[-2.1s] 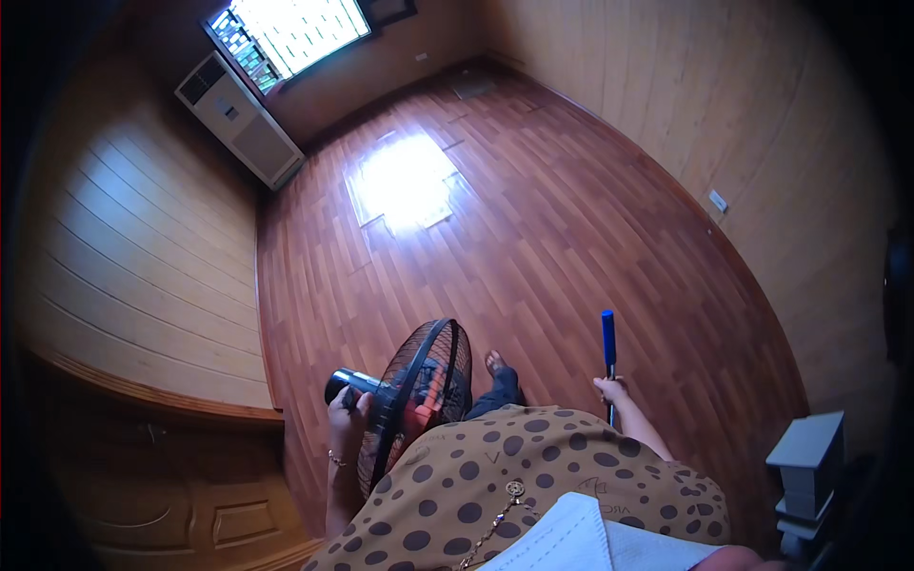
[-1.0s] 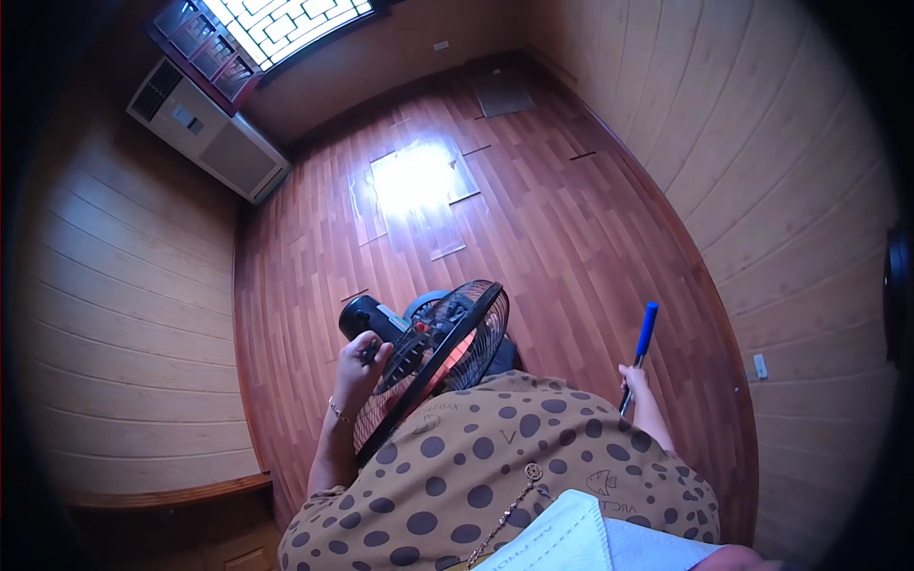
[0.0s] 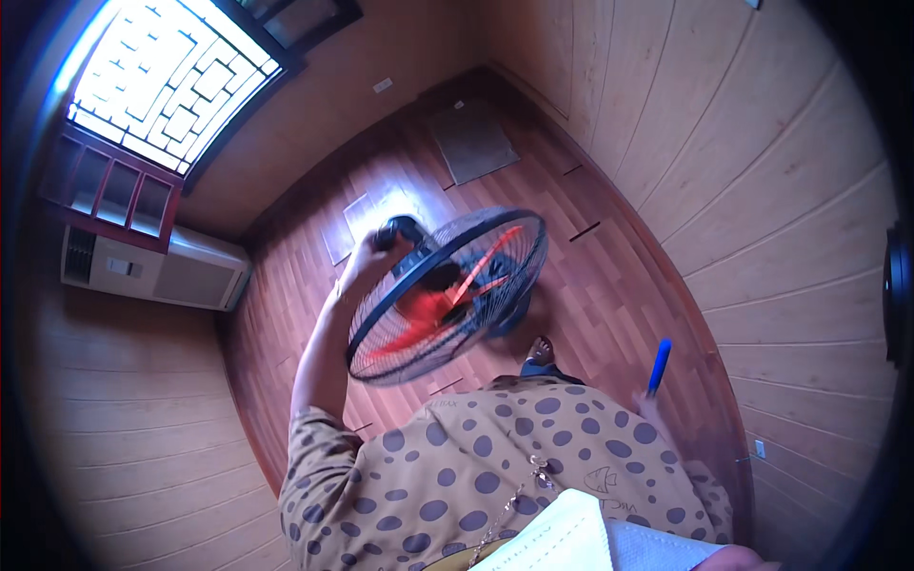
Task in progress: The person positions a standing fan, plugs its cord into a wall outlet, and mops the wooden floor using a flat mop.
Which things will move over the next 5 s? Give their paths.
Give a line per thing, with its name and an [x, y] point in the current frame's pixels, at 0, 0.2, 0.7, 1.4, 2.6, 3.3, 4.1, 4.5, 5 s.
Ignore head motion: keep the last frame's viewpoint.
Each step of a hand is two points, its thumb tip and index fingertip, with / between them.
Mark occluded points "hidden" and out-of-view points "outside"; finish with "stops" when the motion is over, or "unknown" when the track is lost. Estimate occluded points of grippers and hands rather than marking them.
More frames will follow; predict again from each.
black standing fan with orange blades: [446, 290] [458, 232] [469, 150] stops
flat mop with blue handle: [654, 383] [662, 327] [608, 383] [503, 266] [375, 169] [379, 158] [406, 196] [406, 185] [408, 185]
black power plug with cord: hidden hidden [459, 83] [410, 70] [286, 79] [356, 71] [384, 88] stops
left hand: [412, 248]/[401, 253] [433, 179]/[423, 182] [466, 99]/[462, 97] [410, 79]/[411, 80] [292, 79]/[290, 81] [359, 73]/[360, 73] [386, 92]/[388, 94] stops
right hand: [630, 393]/[638, 400] [647, 324]/[653, 338] [590, 374]/[601, 388] [488, 263]/[495, 275] [365, 172]/[370, 171] [355, 163]/[367, 166] [346, 199]/[352, 202] [340, 190]/[348, 186] [342, 192]/[350, 185]

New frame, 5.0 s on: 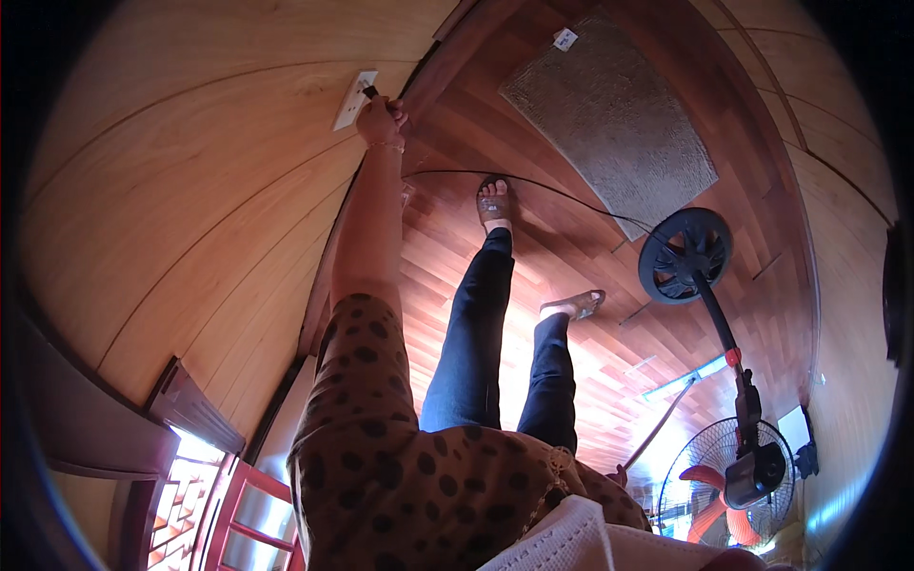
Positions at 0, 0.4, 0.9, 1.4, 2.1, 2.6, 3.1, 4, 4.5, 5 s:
flat mop with blue handle: [657, 425] [656, 422] [654, 418] [653, 417] [650, 412] [653, 410] [642, 416] [617, 534] outside outside
left hand: [378, 97]/[387, 101] [374, 105]/[384, 109] [373, 105]/[382, 109] [372, 96]/[382, 100] [370, 94]/[378, 96] [368, 93]/[376, 96] [354, 166]/[343, 163] [541, 438]/[542, 423] [594, 533]/[615, 526] [632, 553]/[630, 548]
right hand: [592, 482]/[604, 480] [595, 477]/[606, 472] [599, 464]/[605, 464] [591, 460]/[605, 458] [590, 460]/[601, 456] [593, 462]/[605, 456] [583, 438]/[596, 437] [568, 532]/[578, 529] outside outside

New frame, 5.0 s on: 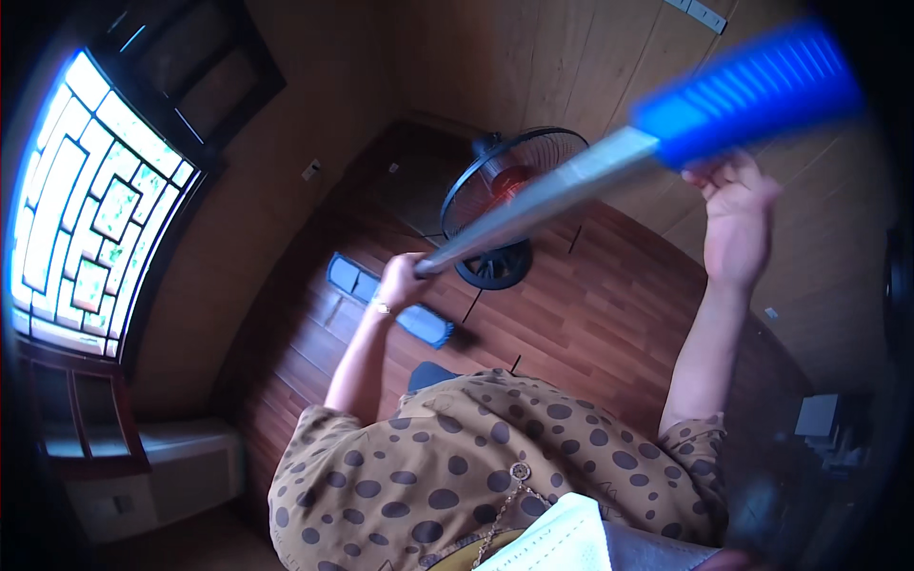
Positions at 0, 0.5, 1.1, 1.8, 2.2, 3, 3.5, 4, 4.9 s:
black standing fan with orange blades: [507, 183] [507, 183] [511, 195] [561, 150] [586, 152] stops
flat mop with blue handle: [514, 217] [283, 315] [334, 274] [342, 271] [352, 277] [445, 236] [489, 284] [535, 326] [398, 261]
left hand: [442, 274]/[434, 268] [321, 291]/[315, 307] [332, 264]/[333, 271] [336, 269]/[343, 279] [346, 254]/[355, 261] [463, 232]/[453, 231] [497, 272]/[479, 288] [573, 338]/[566, 332] [415, 279]/[420, 274]
right hand: [773, 182]/[719, 142] [571, 90]/[571, 101] [497, 136]/[503, 134] [562, 91]/[571, 90] [595, 94]/[600, 97] [621, 140]/[538, 106] [810, 298]/[761, 255] [723, 354]/[703, 333] [477, 275]/[471, 271]

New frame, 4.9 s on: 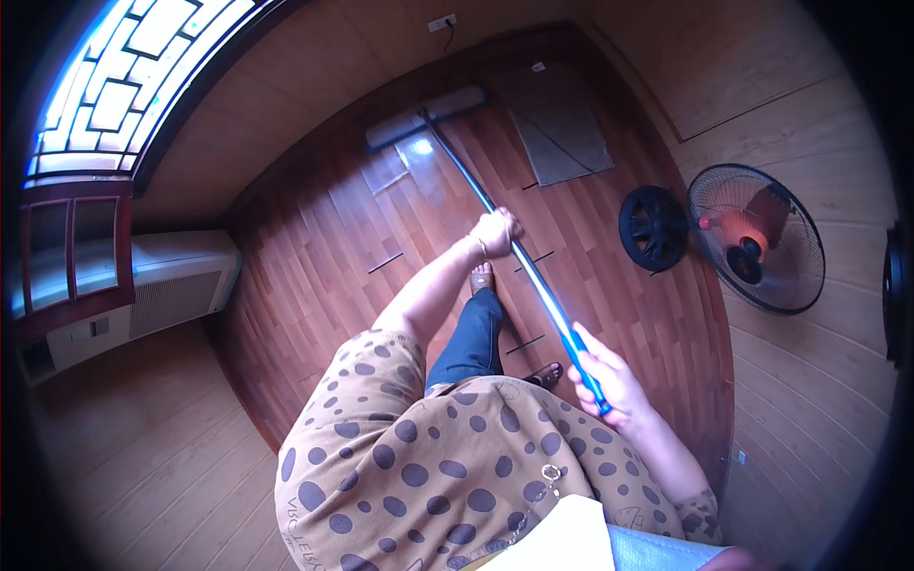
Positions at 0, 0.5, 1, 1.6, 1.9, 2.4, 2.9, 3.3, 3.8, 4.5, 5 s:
flat mop with blue handle: [503, 231] [498, 265] [545, 367] [448, 230] [462, 306] [475, 421] [351, 321] [313, 306] [409, 431] [320, 320] [345, 368]
left hand: [505, 242]/[513, 239] [503, 280]/[511, 276] [576, 441]/[574, 434] [451, 240]/[455, 239] [473, 320]/[476, 298] [517, 495]/[518, 480] [377, 329]/[381, 325] [333, 298]/[339, 294] [445, 490]/[452, 483] [343, 320]/[349, 316] [371, 378]/[375, 371]
right hand: [584, 356]/[578, 329] [567, 397]/[562, 374] [627, 555]/[627, 534] [495, 338]/[497, 317] [522, 439]/[523, 414] outside/[568, 569] [390, 447]/[397, 427] [338, 407]/[347, 389] outside [347, 425]/[355, 411] [387, 487]/[397, 469]

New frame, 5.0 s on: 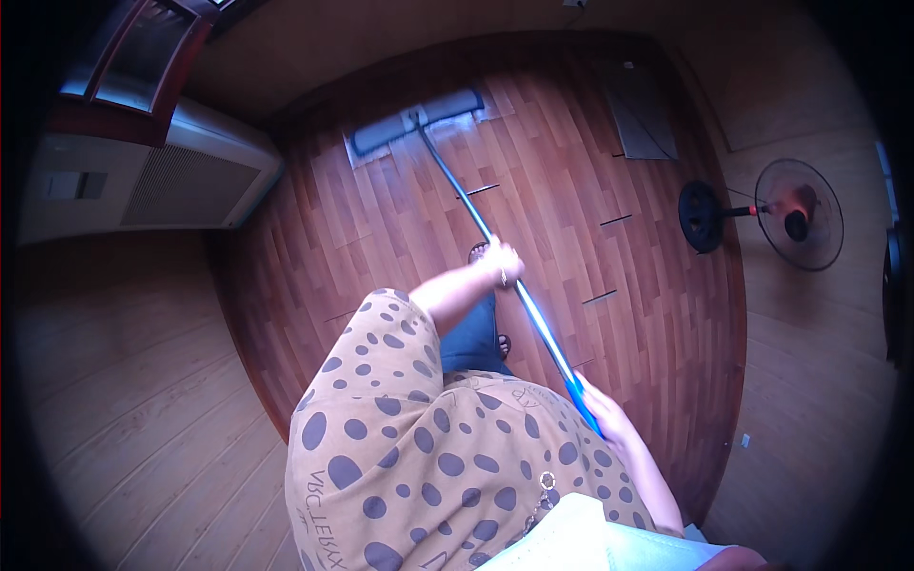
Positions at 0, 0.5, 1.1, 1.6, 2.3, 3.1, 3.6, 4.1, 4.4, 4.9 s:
flat mop with blue handle: [498, 254] [543, 385] [521, 449] [538, 495] [473, 318] [522, 493] [454, 452] [480, 460] [515, 510] [464, 391]
left hand: [505, 281]/[507, 275] [544, 383]/[548, 375] [535, 492]/[535, 487] outside [559, 448]/[515, 423] outside [551, 544]/[525, 531] [574, 557]/[558, 547] outside [540, 536]/[509, 516]
right hand: [583, 394]/[578, 375] [614, 496]/[609, 476] [531, 441]/[514, 428] [562, 550]/[554, 545] [472, 301]/[465, 304] [555, 508]/[557, 506] [480, 440]/[474, 436] [515, 480]/[512, 473] [556, 557]/[546, 550] [479, 394]/[477, 392]

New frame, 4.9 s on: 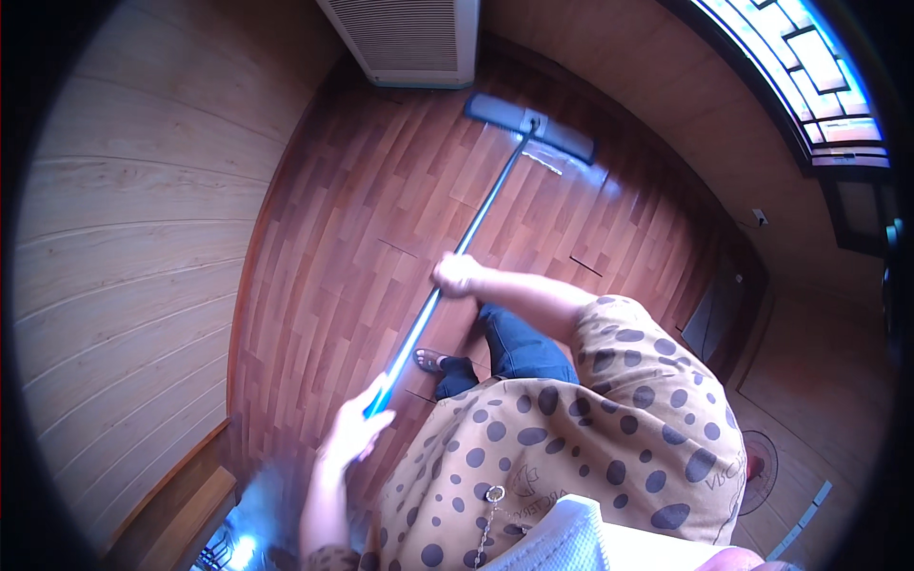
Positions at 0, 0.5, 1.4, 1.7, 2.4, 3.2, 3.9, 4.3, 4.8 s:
flat mop with blue handle: [457, 260] [456, 265] [315, 329] [329, 282] [228, 462] [213, 278] [177, 306] [214, 334] [233, 457]
left hand: [393, 423]/[383, 383] [407, 421]/[398, 391] [309, 469]/[308, 450] [299, 383]/[297, 379] [222, 534]/[217, 518] [178, 377]/[176, 358] [135, 411]/[135, 392] [188, 438]/[186, 421] outside
right hand: [447, 286]/[444, 286] [453, 286]/[451, 285] [347, 343]/[345, 337] [363, 254]/[368, 252] [259, 450]/[261, 439] [252, 275]/[253, 272] [203, 330]/[207, 325] [249, 333]/[252, 327] [257, 505]/[260, 507]

